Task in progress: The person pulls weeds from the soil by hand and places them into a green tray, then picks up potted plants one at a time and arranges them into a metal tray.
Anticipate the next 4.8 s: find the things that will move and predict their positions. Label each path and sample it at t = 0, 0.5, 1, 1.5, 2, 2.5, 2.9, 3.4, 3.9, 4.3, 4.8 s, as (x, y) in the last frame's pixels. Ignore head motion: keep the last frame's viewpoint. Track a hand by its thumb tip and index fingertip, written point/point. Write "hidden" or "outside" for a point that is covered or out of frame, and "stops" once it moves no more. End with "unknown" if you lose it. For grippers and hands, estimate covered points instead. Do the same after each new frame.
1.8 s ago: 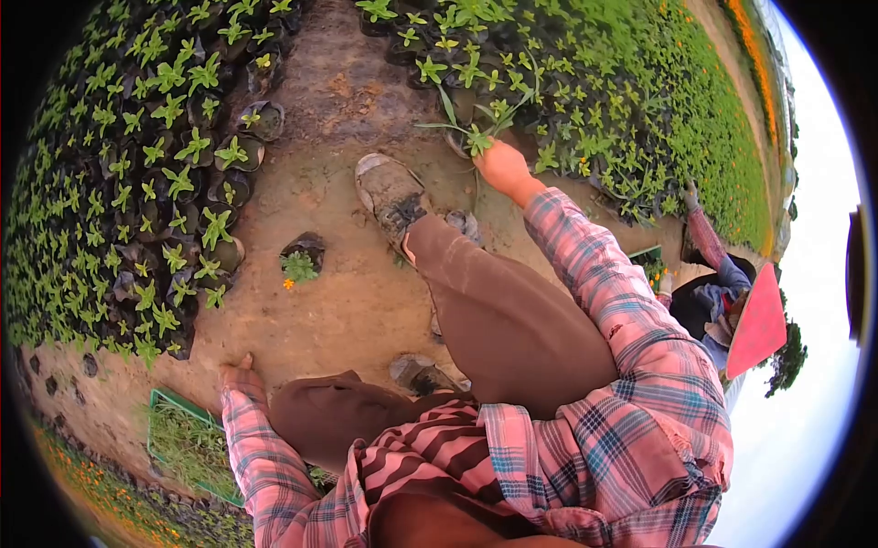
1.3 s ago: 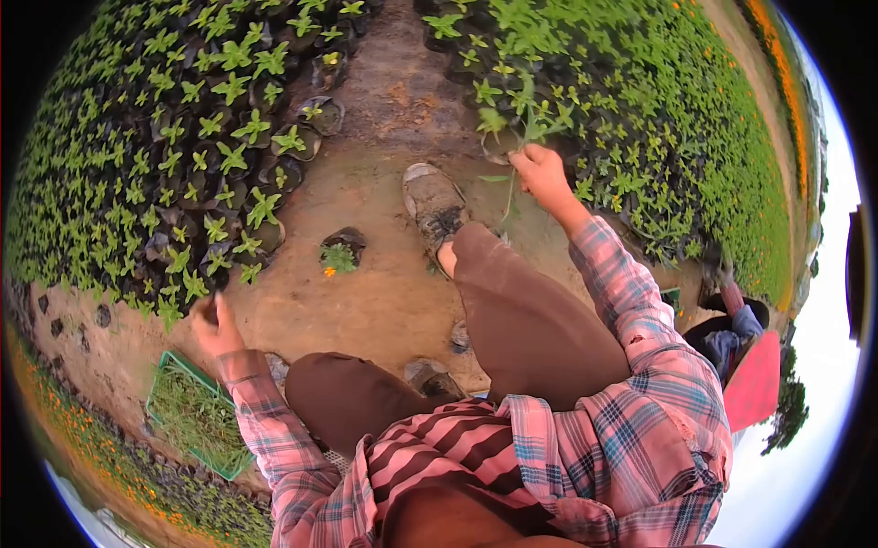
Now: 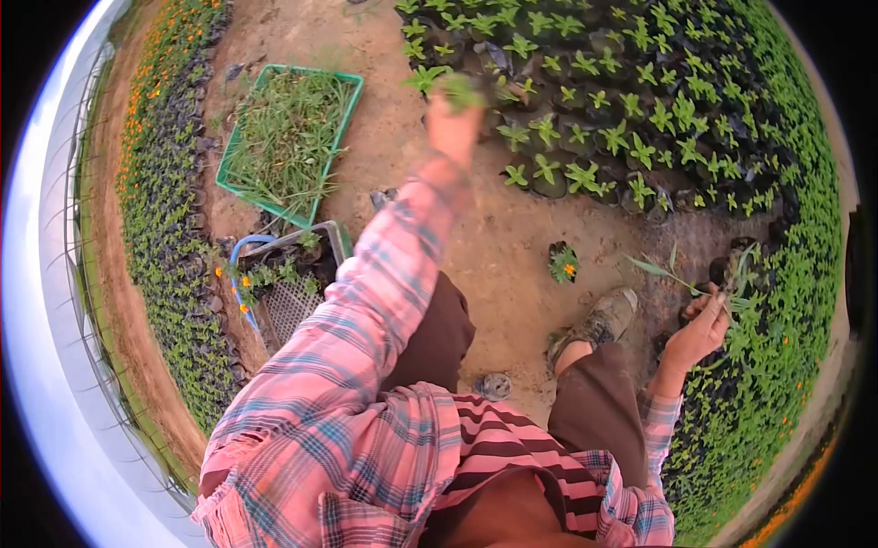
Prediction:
long-leaved weed: (702, 285) (677, 275) (603, 160) hidden hidden hidden hidden hidden hidden hidden hidden
seedling in black bag: (460, 96) (474, 167) stops
orange marigold in black bag: (562, 262) (562, 262) (562, 262) (562, 262) (562, 262) (562, 262) (553, 267) (418, 215) (278, 310) (296, 292) (316, 282)
black soil bag without plant: hidden hidden hidden hidden hidden (666, 338) (653, 233) (381, 2) (361, 11) (346, 17) (329, 26)
left hand: (478, 96)/(462, 83) (481, 173)/(459, 164) (487, 191)/(472, 197) (520, 232)/(516, 231) (552, 232)/(547, 227) (546, 252)/(542, 244) (541, 249)/(544, 246) (410, 217)/(421, 215) (289, 315)/(294, 306) (312, 293)/(317, 289) (311, 296)/(317, 288)
right hand: (720, 297)/(709, 285) (692, 278)/(680, 272) (560, 203)/(563, 161) (637, 334)/(637, 334) (587, 378)/(590, 377) (664, 341)/(667, 346) (641, 237)/(651, 246) (323, 56)/(328, 44) (476, 248)/(474, 235) (479, 241)/(477, 235) (474, 240)/(476, 238)

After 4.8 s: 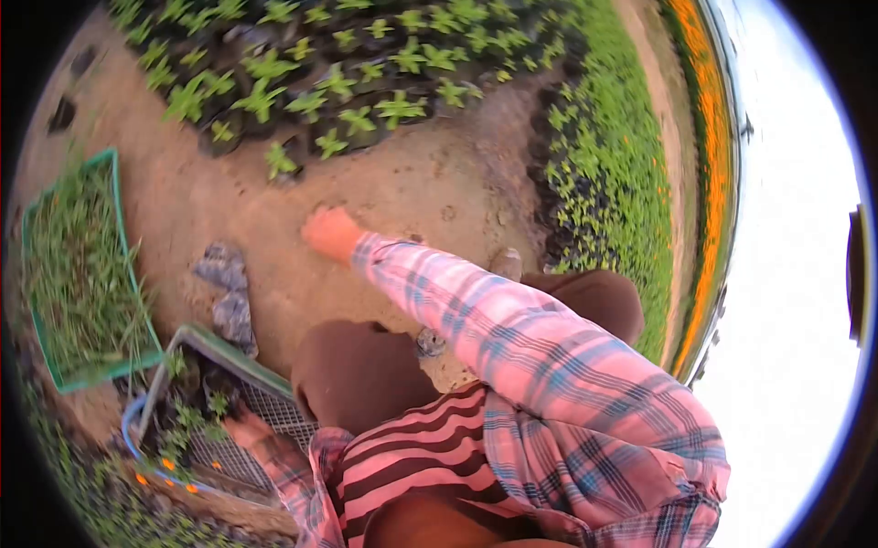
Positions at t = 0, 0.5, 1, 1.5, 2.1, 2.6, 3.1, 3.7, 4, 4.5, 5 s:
orange marigold in black bag: (217, 401) (212, 428) stops
seedling in black bag: hidden hidden (537, 148) (470, 161) (294, 238) (274, 226) stops
seedling in black bag: hidden hidden hidden hidden hidden hidden (562, 127) (521, 127) (407, 169) (317, 200) (317, 200)
small seedling in black bag: hidden hidden hidden hidden hidden hidden hidden hidden hidden (588, 111) (565, 97)
left hand: (222, 416)/(217, 403) (227, 440)/(232, 426) (300, 349)/(308, 344) (291, 273)/(296, 275) (227, 190)/(223, 188) (230, 206)/(238, 200) (237, 241)/(248, 238) (257, 269)/(263, 268) (257, 233)/(269, 222) (265, 258)/(282, 256) (346, 261)/(330, 264)
right hand: (317, 236)/(317, 233) (348, 217)/(342, 211) (536, 152)/(544, 150) (473, 175)/(478, 170) (295, 235)/(293, 221) (324, 253)/(319, 247) (551, 151)/(555, 142) (515, 136)/(518, 135) (432, 178)/(430, 169) (437, 167)/(434, 159) (549, 101)/(557, 99)

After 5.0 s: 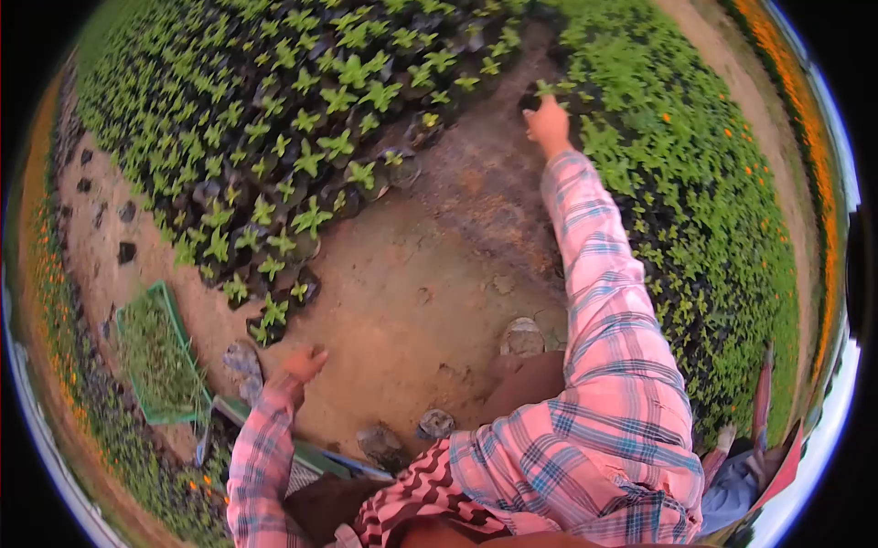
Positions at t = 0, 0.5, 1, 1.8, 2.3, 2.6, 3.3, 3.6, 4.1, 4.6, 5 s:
small seedling in black bag: (535, 99) (416, 197) (350, 245) (350, 245) (350, 245) hidden hidden hidden hidden hidden hidden
small seedling in black bag: hidden hidden (553, 96) (503, 136) (370, 241) (372, 236) (378, 222) stops
small seedling in black bag: hidden hidden hidden hidden hidden hidden hidden hidden (556, 94) (526, 108) (443, 173)
left hand: (329, 353)/(323, 354) (369, 331)/(326, 322) (367, 333)/(327, 318) (368, 333)/(330, 322) (367, 330)/(327, 319) stops
right hand: (529, 111)/(542, 104) (438, 207)/(443, 203) (419, 210)/(410, 200) (514, 153)/(521, 150) (404, 237)/(395, 234) (403, 250)/(393, 248) (316, 237)/(311, 223) (410, 221)/(420, 219) (537, 124)/(537, 112) (531, 124)/(535, 117) (446, 203)/(444, 197)

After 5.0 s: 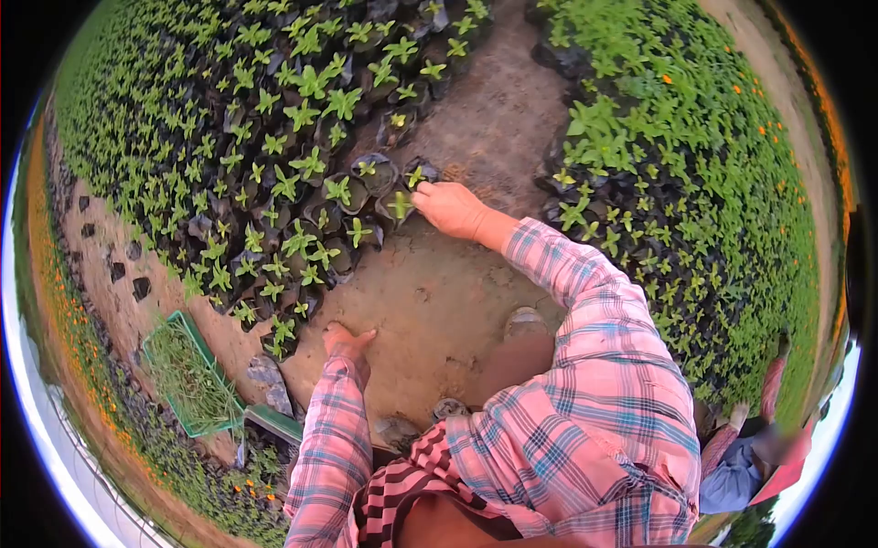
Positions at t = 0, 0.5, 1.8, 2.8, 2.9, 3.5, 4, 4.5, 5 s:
black soil bag without plant: (560, 58) (555, 50) (60, 221) hidden hidden hidden hidden hidden hidden
pair of bagged seedlings: hidden hidden hidden (562, 28) (561, 30) (520, 52) (477, 102) stops
pair of leafy bagged seedlings: hidden hidden hidden hidden hidden outside (552, 0) (522, 26) (518, 49)
left hand: (373, 333)/(332, 323) (452, 243)/(402, 237) (455, 241)/(406, 238) (453, 244)/(401, 241) (453, 244)/(401, 240) (453, 243)/(397, 238) (451, 247)/(398, 240) stops
right hand: (427, 209)/(424, 202) (554, 63)/(564, 50) (291, 140)/(257, 116) (565, 42)/(562, 33) (573, 44)/(571, 35) (530, 68)/(528, 64) (554, 26)/(550, 11) (534, 48)/(523, 43) (559, 7)/outside

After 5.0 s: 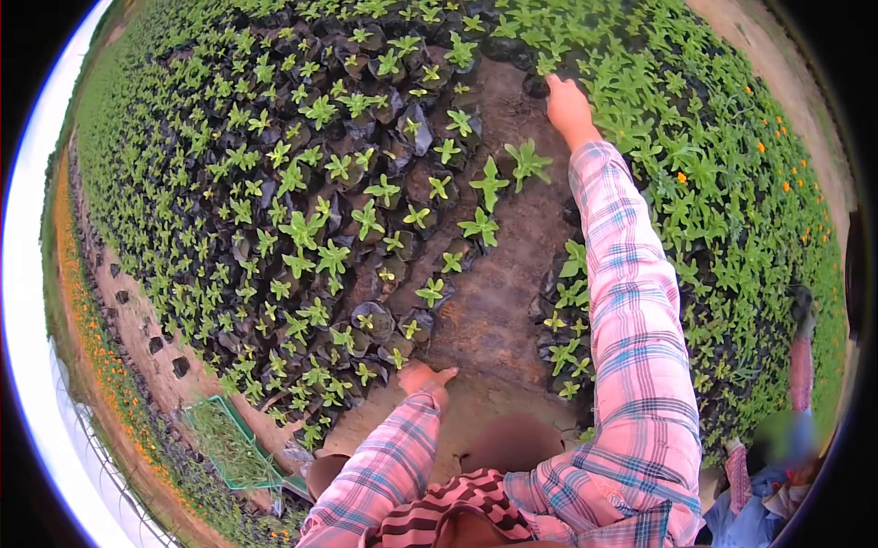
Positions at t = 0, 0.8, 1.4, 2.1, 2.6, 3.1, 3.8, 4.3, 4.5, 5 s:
seedling in black bag: (542, 77) (507, 119) stops
seedling in black bag: hidden (586, 115) (561, 83) (552, 70) (568, 96) stops
large leafy plant in black bag: hidden hidden hidden hidden (629, 108) (625, 107) (593, 100) (565, 149) stops
seedling in black bag: hidden hidden hidden hidden hidden hidden hidden (609, 182) (609, 178) (562, 220)
right hand: (557, 94)/(551, 81) (582, 123)/(588, 114) (566, 100)/(570, 94) (564, 96)/(560, 81) (611, 125)/(617, 125) (612, 133)/(617, 129) (595, 152)/(584, 146) (607, 159)/(607, 150) (609, 171)/(606, 165) (588, 195)/(584, 186)

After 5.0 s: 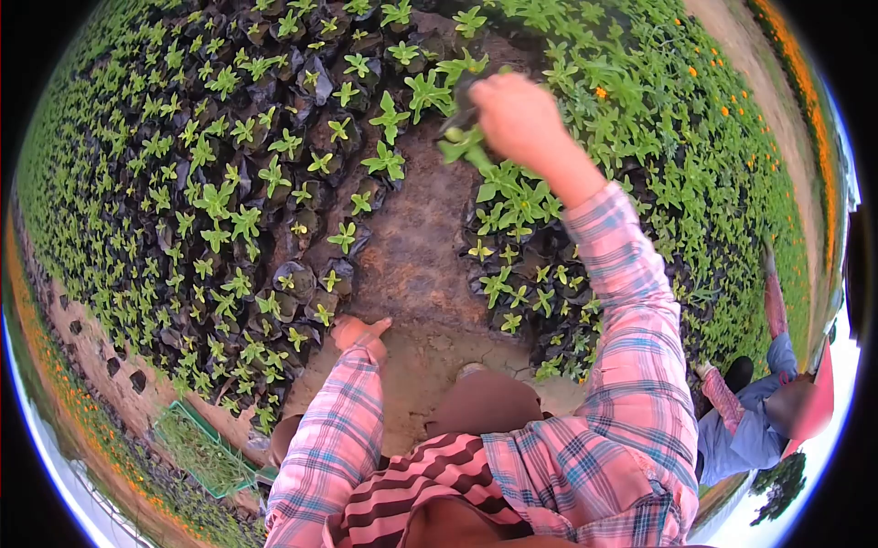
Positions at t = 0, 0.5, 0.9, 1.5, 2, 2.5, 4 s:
seedling in black bag: (464, 134) (429, 172) (429, 172) (429, 172) (429, 172) (429, 172) hidden
pair of small bagged seedlings: (499, 132) (496, 135) (496, 131) (398, 234) (395, 239) (395, 239) hidden
bunch of leafy bagged seedlings: (513, 189) (513, 189) (513, 189) (513, 189) (510, 177) (473, 220) hidden
left hand: (389, 322)/(335, 318) (388, 322)/(335, 318) (388, 322)/(335, 321) (388, 321)/(337, 320) (387, 321)/(340, 320) (387, 320)/(339, 321) (327, 441)/(325, 430)
right hand: (490, 107)/(485, 99) (503, 133)/(505, 130) (507, 141)/(514, 138) (420, 257)/(419, 253) (505, 208)/(502, 197) (451, 271)/(442, 259) (401, 338)/(407, 328)

